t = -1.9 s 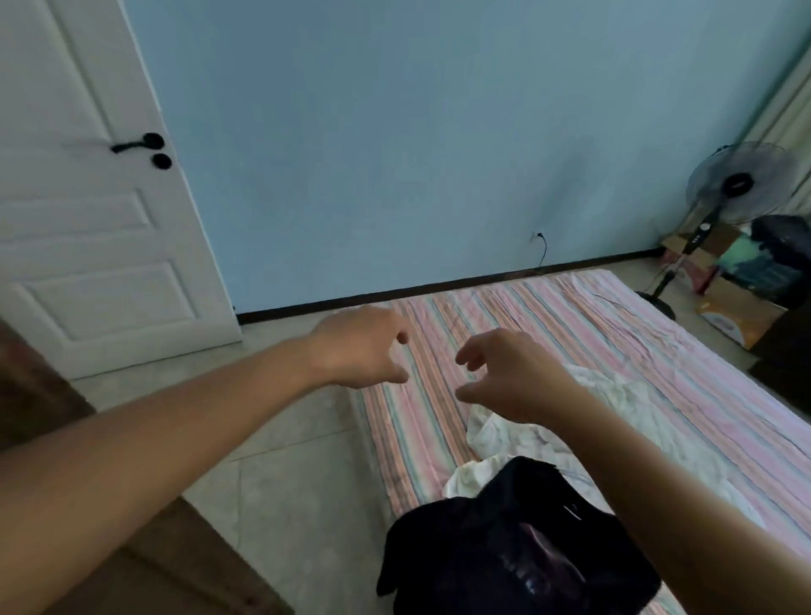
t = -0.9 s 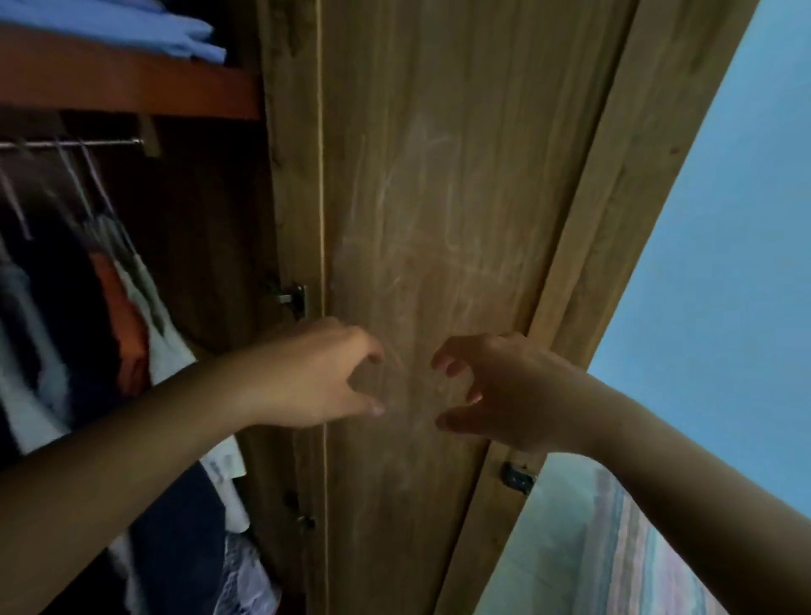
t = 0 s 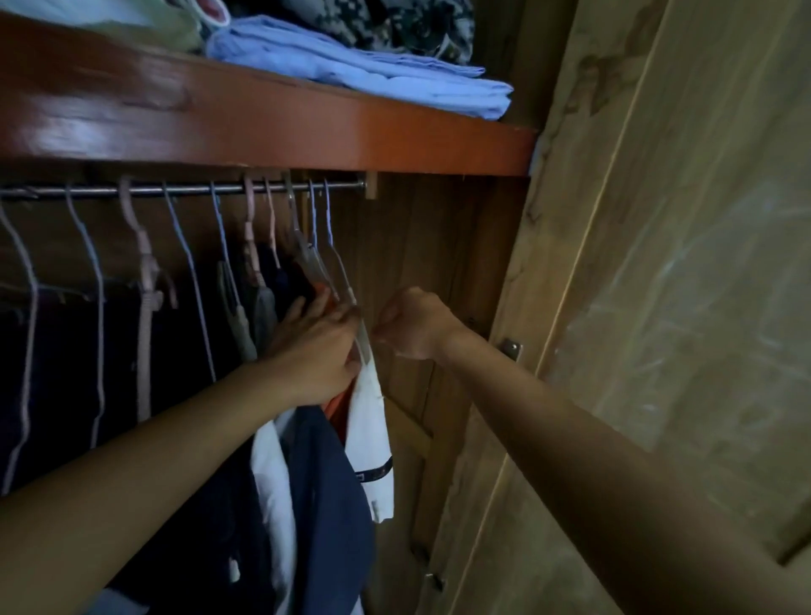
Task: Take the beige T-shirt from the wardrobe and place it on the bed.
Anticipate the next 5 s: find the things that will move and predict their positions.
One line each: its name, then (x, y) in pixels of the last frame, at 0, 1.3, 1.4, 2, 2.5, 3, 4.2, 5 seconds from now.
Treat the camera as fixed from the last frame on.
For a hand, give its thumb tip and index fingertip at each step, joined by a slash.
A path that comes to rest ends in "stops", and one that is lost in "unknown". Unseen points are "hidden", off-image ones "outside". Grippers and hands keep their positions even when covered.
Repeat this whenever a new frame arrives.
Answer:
pale yellow T-shirt on a wire hanger: hidden (391, 382) (399, 389) (445, 460) (578, 603) outside outside hidden
left hand: (364, 353)/(362, 299) (374, 329)/(356, 290) (373, 327)/(358, 286) (388, 335)/(377, 275) (469, 349)/(475, 324) (703, 439)/(682, 443) outside unknown
right hand: (373, 329)/(377, 336) (399, 272)/(401, 286) (411, 278)/(414, 298) (502, 346)/(502, 375) (732, 470)/(779, 527) outside unknown

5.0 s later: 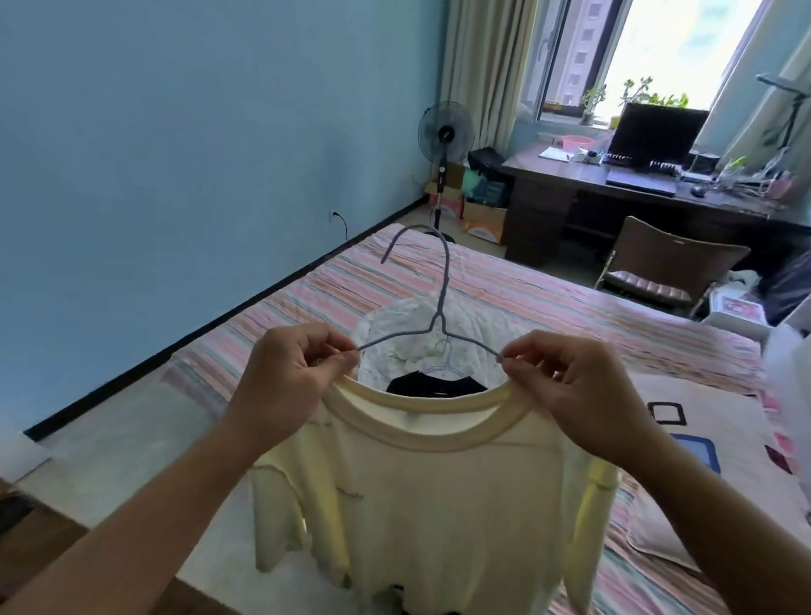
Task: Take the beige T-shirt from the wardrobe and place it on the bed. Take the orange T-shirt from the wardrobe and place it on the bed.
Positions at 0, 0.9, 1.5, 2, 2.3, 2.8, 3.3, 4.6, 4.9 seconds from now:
pale yellow T-shirt on a wire hanger: (444, 520) (458, 445) (456, 416) (451, 432) (451, 428) (446, 392) (432, 365) hidden hidden
left hand: (354, 355)/(357, 353) (419, 369)/(421, 371) (431, 351)/(433, 351) (428, 372)/(425, 370) (432, 375)/(423, 368) (415, 343)/(410, 342) (382, 316)/(373, 313) outside unknown
right hand: (506, 363)/(497, 362) (487, 376)/(485, 378) (481, 358)/(479, 360) (469, 371)/(468, 376) (470, 371)/(468, 373) (440, 333)/(439, 336) (401, 314)/(401, 310) outside unknown

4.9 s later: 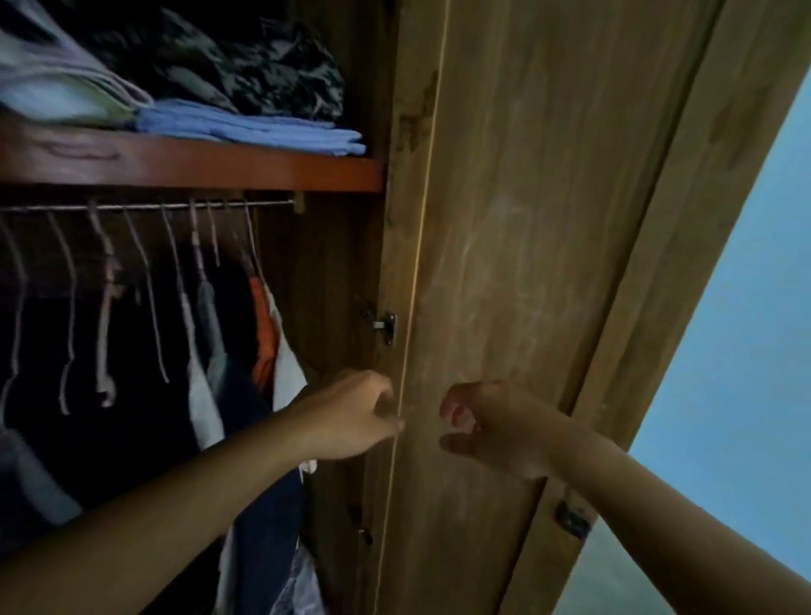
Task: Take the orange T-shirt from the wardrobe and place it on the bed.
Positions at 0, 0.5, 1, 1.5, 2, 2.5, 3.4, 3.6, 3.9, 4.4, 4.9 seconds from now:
beige T-shirt with yellow square print on a wire hanger: (288, 374) (288, 374) (288, 374) (289, 380) (290, 362) (310, 381) (415, 519) (478, 571) outside outside outside
left hand: (410, 416)/(402, 398) (268, 369)/(260, 363) (238, 326)/(232, 313) (227, 300)/(225, 296) (236, 290)/(239, 278) (263, 287)/(267, 258) (380, 329)/(396, 330) (444, 359)/(453, 368) (545, 399)/(554, 398) (710, 503)/(718, 507) outside
right hand: (434, 437)/(432, 414) (310, 376)/(319, 369) (265, 311)/(273, 306) (263, 290)/(276, 295) (277, 274)/(292, 275) (340, 285)/(338, 290) (527, 381)/(520, 392) (606, 411)/(614, 442) (744, 477)/(733, 496) outside outside

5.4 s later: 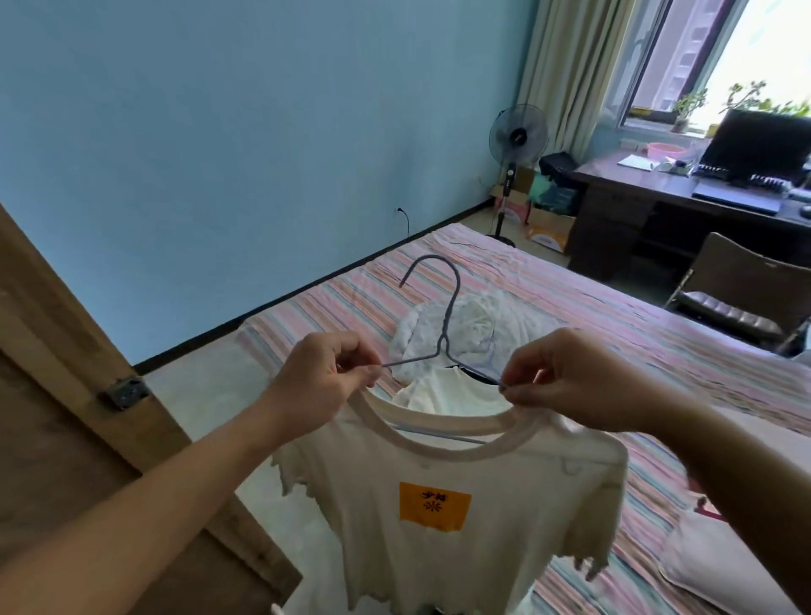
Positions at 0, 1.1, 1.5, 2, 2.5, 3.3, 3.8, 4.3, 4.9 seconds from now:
beige T-shirt with yellow square print on a wire hanger: (444, 514) (488, 440) (483, 431) (476, 442) (476, 433) (442, 380) (442, 380) hidden hidden
left hand: (381, 369)/(386, 369) (466, 365)/(467, 365) (466, 359)/(471, 360) (464, 384)/(460, 373) (467, 375)/(465, 366) (424, 309)/(412, 307) (290, 347)/(264, 327) (77, 440)/(6, 395) unknown
right hand: (505, 394)/(501, 396) (519, 376)/(518, 376) (516, 373)/(513, 374) (509, 386)/(505, 386) (498, 374)/(493, 372) (433, 313)/(430, 295) (339, 322)/(319, 291) (112, 376)/(65, 356) outside

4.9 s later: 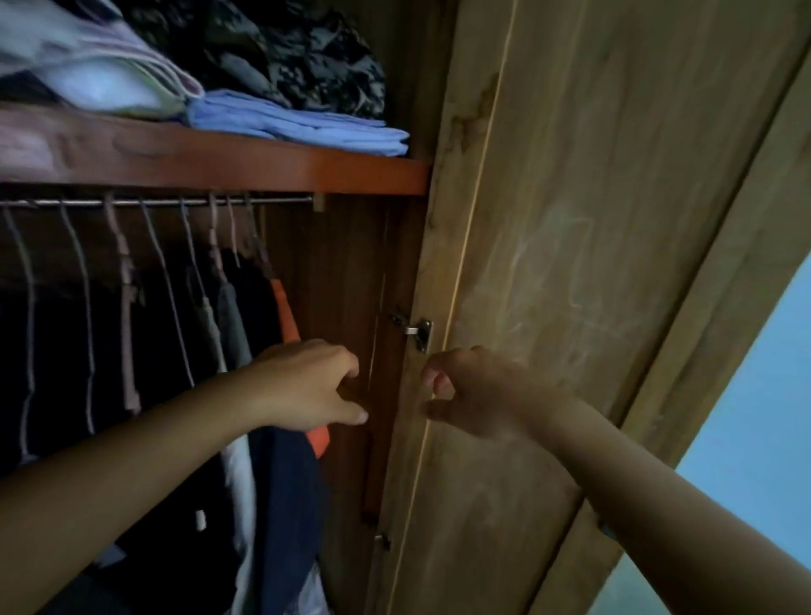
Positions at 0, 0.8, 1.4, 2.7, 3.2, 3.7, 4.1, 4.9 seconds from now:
orange T-shirt on a clear plastic hanger: (289, 330) (289, 330) (269, 352) (378, 438) (487, 525) outside outside outside
left hand: (372, 413)/(362, 365) (274, 333)/(258, 293) (268, 324)/(257, 287) (343, 329)/(337, 286) (439, 372)/(445, 373) (656, 468)/(663, 461) outside outside
right hand: (418, 402)/(416, 386) (273, 325)/(287, 314) (283, 303)/(293, 296) (437, 346)/(447, 349) (583, 416)/(589, 433) outside outside unknown

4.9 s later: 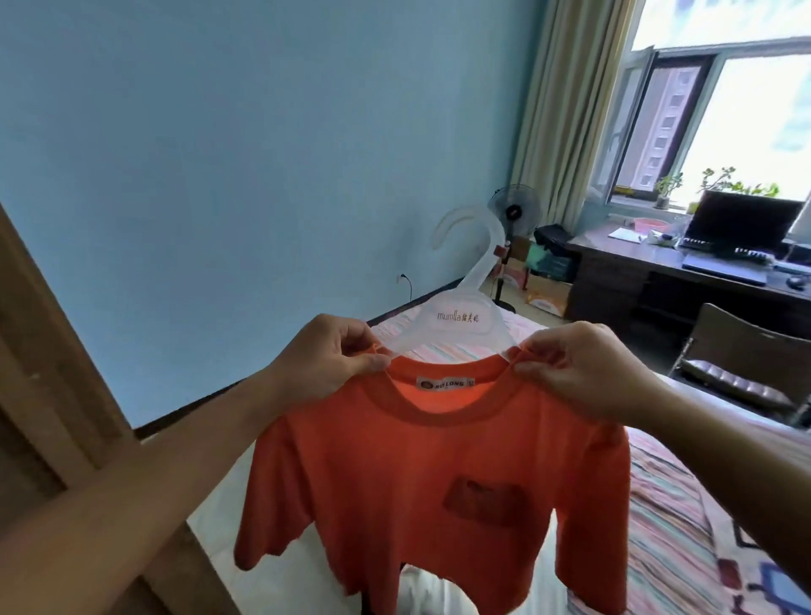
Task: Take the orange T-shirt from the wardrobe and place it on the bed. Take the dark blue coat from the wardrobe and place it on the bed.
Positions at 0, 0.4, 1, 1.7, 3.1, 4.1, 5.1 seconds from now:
orange T-shirt on a clear plastic hanger: (437, 488) (486, 523) (494, 495) (490, 483) (486, 452) (399, 457) hidden
left hand: (391, 358)/(386, 358) (445, 402)/(441, 402) (463, 436)/(461, 438) (467, 435)/(473, 429) (467, 418)/(457, 404) (289, 451)/(274, 414) unknown
right hand: (517, 369)/(505, 362) (557, 422)/(547, 415) (528, 447)/(527, 443) (516, 442)/(517, 442) (493, 413)/(493, 413) (321, 414)/(315, 385) unknown

